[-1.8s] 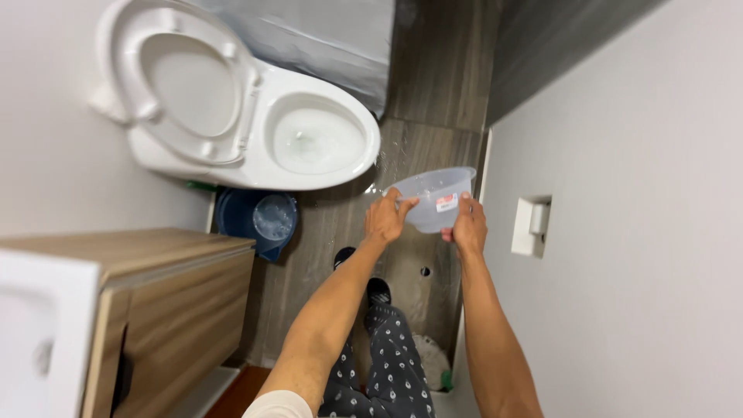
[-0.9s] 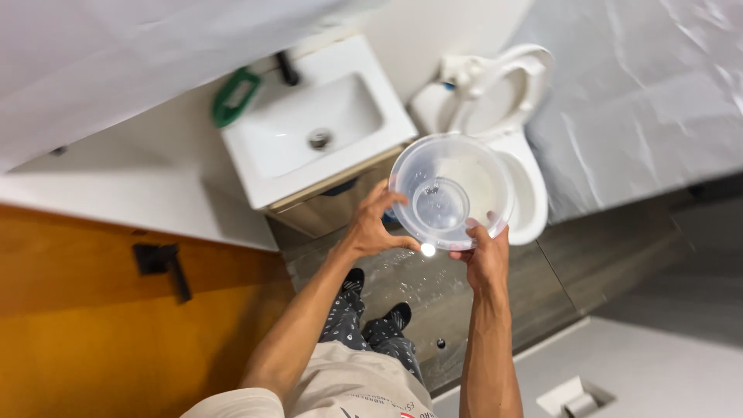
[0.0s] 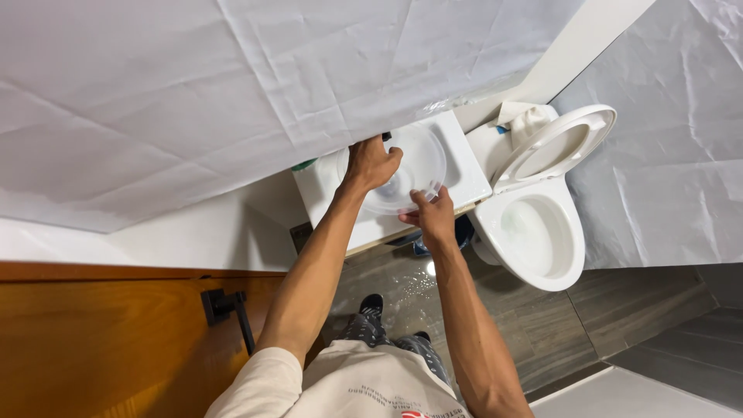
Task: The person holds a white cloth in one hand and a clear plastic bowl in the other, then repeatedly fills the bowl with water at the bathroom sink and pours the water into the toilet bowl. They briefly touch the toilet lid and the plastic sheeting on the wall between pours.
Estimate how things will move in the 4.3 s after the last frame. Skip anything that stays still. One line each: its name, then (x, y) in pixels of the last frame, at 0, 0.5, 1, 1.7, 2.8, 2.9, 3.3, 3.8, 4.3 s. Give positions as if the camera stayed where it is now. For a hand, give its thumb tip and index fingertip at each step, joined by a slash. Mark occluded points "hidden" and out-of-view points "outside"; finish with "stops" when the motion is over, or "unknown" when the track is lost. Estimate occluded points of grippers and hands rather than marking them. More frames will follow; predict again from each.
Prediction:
clear plastic bowl: (402, 171) (404, 173) (382, 172) (383, 171) (382, 169) stops
left hand: (396, 150)/(388, 124) (401, 143)/(392, 133) (359, 209)/(327, 197) (368, 199)/(330, 192) (367, 197)/(332, 192) (368, 196)/(331, 191) (371, 197)/(330, 190) stops
right hand: (415, 191)/(423, 184) (415, 189)/(420, 188) (418, 189)/(413, 185) (422, 187)/(412, 186) (414, 188)/(411, 186) (413, 191)/(419, 179) (409, 188)/(431, 165) stops

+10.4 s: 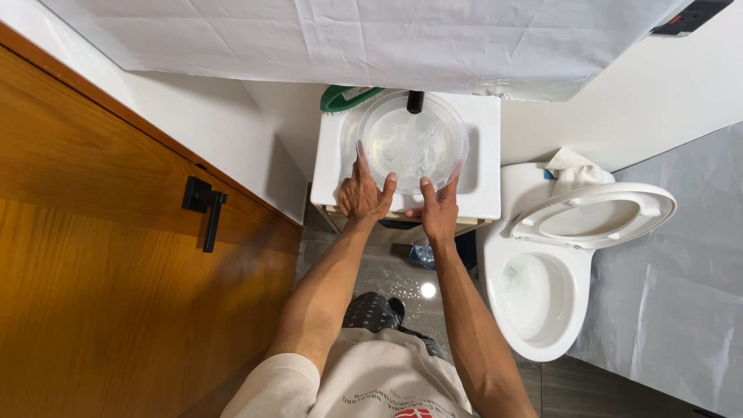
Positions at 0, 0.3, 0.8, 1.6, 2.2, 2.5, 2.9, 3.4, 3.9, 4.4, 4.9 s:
clear plastic bowl: (413, 140) (415, 141) (416, 135) (415, 137) (413, 138) (414, 138) (419, 150) (427, 207) (426, 234) (455, 316) outside
left hand: (396, 173)/(356, 143) (398, 173)/(358, 143) (400, 167)/(361, 136) (407, 164)/(368, 133) (405, 166)/(367, 137) (405, 166)/(372, 139) (403, 177)/(383, 155) (401, 230)/(385, 197) (387, 252)/(384, 218) (408, 320)/(418, 286) outside
right hand: (424, 180)/(463, 161) (425, 180)/(463, 161) (450, 174)/(474, 159) (429, 89)/(466, 57) (417, 94)/(458, 51) (420, 102)/(447, 68) (449, 137)/(468, 111) (446, 237)/(452, 223) (435, 278)/(449, 260) (449, 367)/(470, 347) outside

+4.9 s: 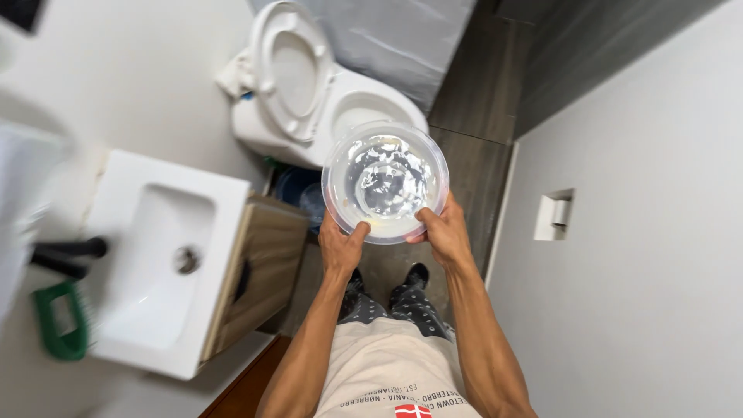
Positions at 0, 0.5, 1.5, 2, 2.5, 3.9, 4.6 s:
clear plastic bowl: (385, 182) (541, 149) (503, 162) (499, 165) (494, 161) (472, 160) (480, 165)
left hand: (364, 223)/(347, 195) (515, 176)/(503, 148) (491, 161)/(487, 155) (489, 163)/(486, 159) (487, 162)/(479, 157) (467, 157)/(460, 161) (471, 164)/(461, 167)
right hand: (419, 212)/(422, 184) (561, 183)/(566, 163) (506, 175)/(511, 175) (504, 174)/(505, 176) (502, 172)/(503, 172) (484, 164)/(484, 171) (493, 157)/(492, 164)

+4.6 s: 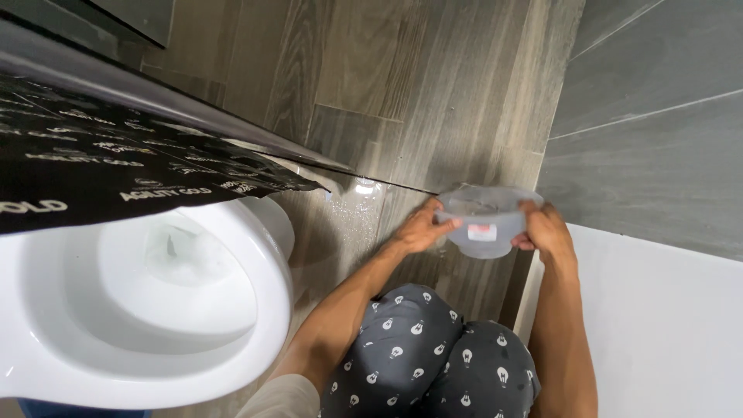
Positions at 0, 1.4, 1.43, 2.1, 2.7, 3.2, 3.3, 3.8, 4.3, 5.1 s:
clear plastic bowl: (486, 219) hidden hidden hidden hidden hidden hidden outside outside outside

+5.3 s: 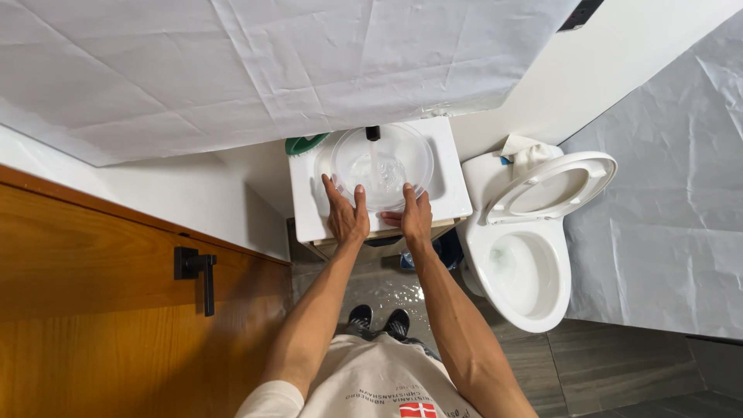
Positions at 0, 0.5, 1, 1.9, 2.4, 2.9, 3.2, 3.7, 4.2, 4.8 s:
left hand: (359, 186)/(324, 176) (365, 189)/(333, 177) (370, 192)/(334, 175) (372, 194)/(336, 175) (372, 198)/(338, 176) (373, 195)/(338, 173) stops

